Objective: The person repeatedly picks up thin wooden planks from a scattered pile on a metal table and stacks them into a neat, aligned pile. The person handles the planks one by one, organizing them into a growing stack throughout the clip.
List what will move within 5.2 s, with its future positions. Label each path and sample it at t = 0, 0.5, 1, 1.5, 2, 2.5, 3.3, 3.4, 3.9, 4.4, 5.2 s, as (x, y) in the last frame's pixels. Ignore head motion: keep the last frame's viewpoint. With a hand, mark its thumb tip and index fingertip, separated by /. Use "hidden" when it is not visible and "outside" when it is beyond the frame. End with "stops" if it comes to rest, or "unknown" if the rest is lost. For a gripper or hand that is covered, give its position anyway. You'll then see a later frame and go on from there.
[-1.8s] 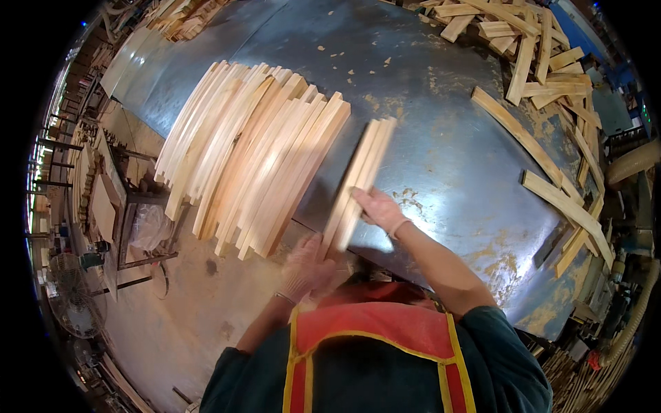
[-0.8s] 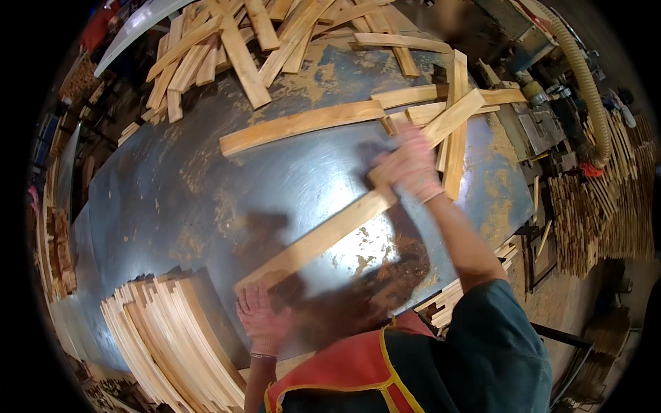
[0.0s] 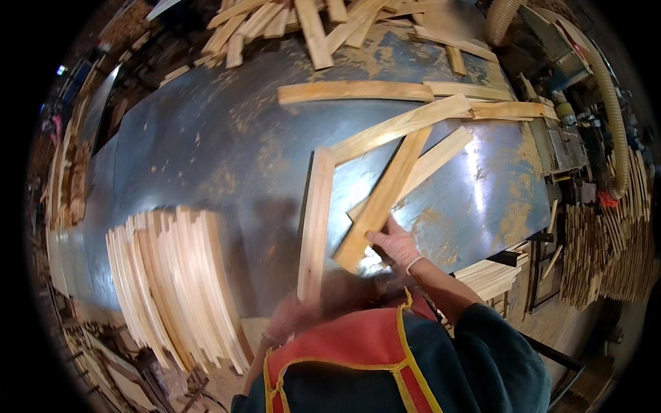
pale wooden plank: (316, 227) (223, 275) (229, 287) (229, 287) hidden hidden hidden hidden hidden hidden hidden
golden wooden plank: (384, 196) (350, 203) (333, 275) (289, 288) (229, 293) hidden hidden hidden hidden hidden hidden
pale wooden plank: (415, 173) (394, 179) (374, 252) (287, 252) (233, 276) hidden hidden hidden hidden hidden hidden
cream wooden plank: (398, 126) (398, 126) (370, 136) (347, 162) (305, 233) (231, 248) stops
tan wooden plank: hidden hidden hidden hidden hidden (423, 92) (382, 69) (381, 69) (320, 138) (266, 246) (238, 261)
golden wooden plank: hidden hidden hidden hidden hidden hidden hidden hidden (484, 153) (484, 153) (471, 167)
left hand: (313, 305)/(310, 301) (253, 317)/(227, 300) (346, 278)/(336, 247) (309, 302)/(296, 276) (273, 298)/(246, 277) (181, 336)/(161, 323) (243, 275)/(219, 256) (244, 276)/(220, 258) (242, 272)/(220, 254) (263, 280)/(238, 258) (245, 294)/(227, 271)
right hand: (369, 232)/(379, 215) (363, 213)/(346, 188) (360, 162)/(344, 144) (346, 169)/(351, 170) (285, 224)/(290, 227) (295, 266)/(291, 247) (351, 94)/(354, 66) (363, 88)/(366, 61) (339, 141)/(325, 132) (282, 258)/(276, 246) (452, 187)/(447, 182)

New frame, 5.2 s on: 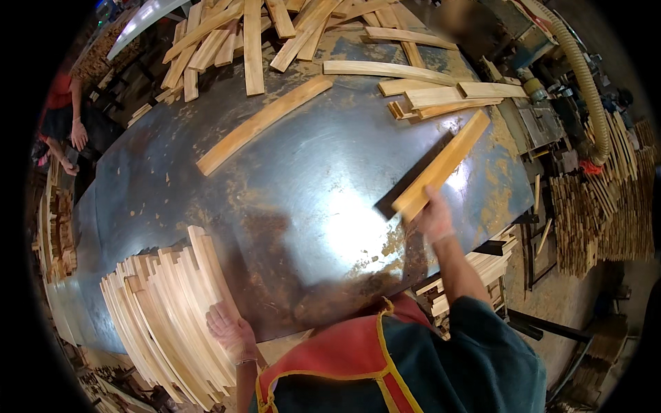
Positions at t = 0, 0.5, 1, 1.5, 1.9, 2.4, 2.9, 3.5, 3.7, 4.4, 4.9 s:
stack of pale wooden planks: (170, 320) (170, 320) (170, 320) (170, 320) (170, 320) (201, 316) (221, 319) (260, 310) (248, 315) (215, 312) (215, 312)
long tan wooden plank: (263, 122) (263, 122) (263, 122) (263, 122) (247, 125) (263, 269) (252, 319) hidden hidden hidden hidden
golden wooden plank: (442, 165) (292, 260) (227, 284) (227, 284) (227, 284) hidden hidden hidden hidden hidden hidden
pale wooden plank: (452, 96) (452, 96) (452, 96) (303, 116) (241, 130) (249, 268) (253, 326) (271, 308) (264, 311) (248, 298) (250, 294)
wide golden wooden plank: hidden hidden hidden hidden hidden hidden hidden hidden hidden (242, 330) (217, 340)
left hand: (238, 321)/(217, 301) (245, 310)/(223, 298) (250, 315)/(228, 299) (244, 319)/(226, 305) (246, 319)/(225, 304) (247, 312)/(226, 299) (250, 380)/(251, 376) (302, 384)/(294, 386) (317, 378)/(320, 369) (294, 368)/(289, 350) (248, 369)/(223, 357)
right hand: (426, 188)/(420, 182) (291, 278)/(292, 274) (303, 221)/(296, 202) (333, 121)/(321, 107) (275, 133)/(260, 113) (264, 247)/(263, 246) (258, 296)/(261, 279) (260, 298)/(263, 280) (252, 306)/(254, 294) (251, 304)/(248, 274) (274, 332)/(245, 339)

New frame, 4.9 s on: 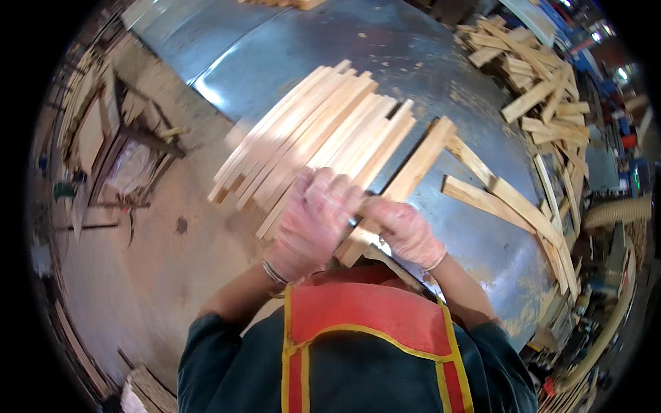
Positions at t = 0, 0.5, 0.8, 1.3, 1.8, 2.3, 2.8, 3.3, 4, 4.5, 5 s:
stack of pale wooden planks: (315, 145) (315, 145) (315, 145) (331, 169) (367, 178) (378, 184) (375, 186) (373, 188) (395, 171) (332, 156) (321, 149)
pale wooden plank: (403, 186) (402, 185) (411, 185) (371, 189) hidden hidden hidden hidden hidden hidden hidden
wide golden wooden plank: (335, 169) (299, 146) (293, 141) stops
tan wooden plank: (491, 203) (490, 198) (484, 188) (377, 201) (408, 168) (418, 177) hidden hidden hidden hidden hidden
light brown wooden plank: hidden hidden hidden hidden hidden hidden (426, 189) (426, 189) (426, 189) (426, 189) (446, 186)
left hand: (342, 220)/(346, 186) (322, 181)/(309, 147) (383, 244)/(392, 214) (305, 228)/(304, 203) (296, 249)/(298, 241) (369, 183)/(337, 166) (369, 183)/(339, 165) (373, 181)/(341, 155) (367, 155)/(369, 103) (302, 171)/(316, 153) (266, 161)/(261, 144)
right hand: (387, 225)/(369, 201) (471, 198)/(483, 175) (484, 152)/(485, 157) (404, 159)/(402, 171) (400, 169)/(416, 168) (413, 183)/(412, 176) (435, 211)/(442, 201) (393, 179)/(407, 183) (420, 177)/(433, 158) (379, 214)/(388, 192) (410, 253)/(431, 246)

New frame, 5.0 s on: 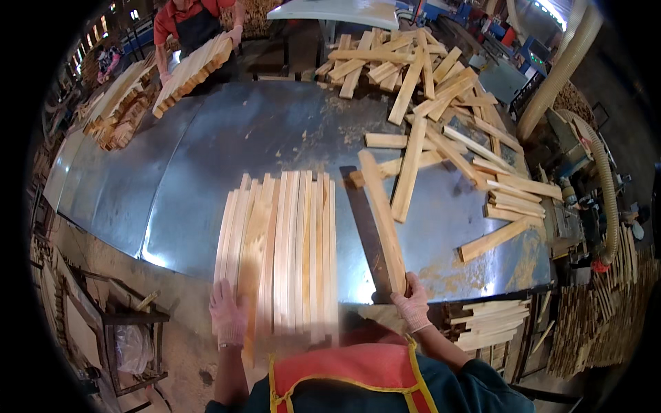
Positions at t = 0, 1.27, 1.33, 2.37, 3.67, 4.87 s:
stack of pale wooden planks: (284, 253) (284, 253) (284, 253) (274, 262) (177, 217) (164, 225)
wide golden wooden plank: (252, 258) (252, 258) (252, 258) (252, 275) hidden (150, 244)
light brown wooden plank: (384, 222) (291, 298) (291, 298) hidden hidden hidden
golden wooden plank: hidden (342, 220) (325, 233) (280, 272) (168, 233) hidden
tan wooden plank: hidden hidden hidden (389, 170) (389, 170) (217, 229)
left hand: (239, 296)/(227, 285) (335, 229)/(342, 211) (313, 231)/(319, 216) (229, 290)/(227, 292) (159, 224)/(147, 213) (174, 264)/(158, 243)
right hand: (395, 288)/(408, 270) (397, 206)/(366, 215) (377, 222)/(347, 232) (318, 271)/(328, 254) (313, 189)/(327, 181) (207, 264)/(222, 245)

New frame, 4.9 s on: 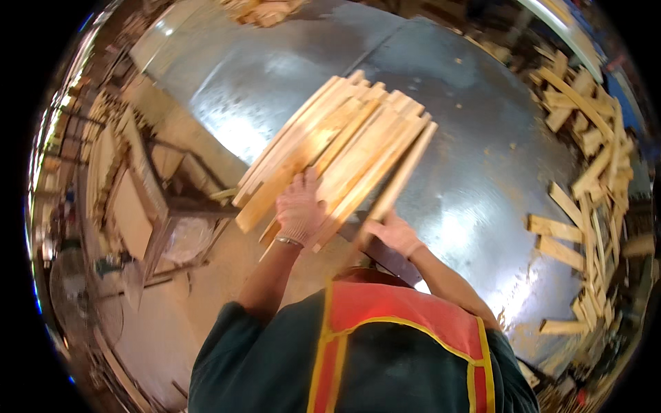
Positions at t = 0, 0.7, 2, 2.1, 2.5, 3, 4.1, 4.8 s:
stack of pale wooden planks: (330, 155) (362, 160) stops
tan wooden plank: (395, 191) (384, 173) hidden hidden hidden hidden hidden hidden
tan wooden plank: hidden hidden (548, 281) (530, 240) (386, 167) hidden hidden hidden
small bunch of tan planks: hidden hidden hidden hidden hidden hidden (491, 224) (469, 221)
tan wooden plank: hidden (553, 242) (553, 242) (553, 242) (553, 242) (553, 242) (527, 235) hidden
light brown wooden plank: hidden (561, 271) (561, 271) (561, 271) (561, 271) (561, 271) (503, 265) (506, 246)
left hand: (321, 203)/(307, 169) (319, 185)/(315, 152) (496, 262)/(509, 243) (495, 254)/(505, 231) (363, 200)/(374, 170) (479, 202)/(493, 174) (463, 253)/(463, 245) (447, 271)/(446, 248)
right hand: (369, 226)/(386, 206) (430, 246)/(434, 235) (520, 287)/(529, 279) (487, 275)/(504, 257) (485, 275)/(490, 263) (561, 283)/(556, 290) (497, 264)/(498, 258) (464, 238)/(460, 231)

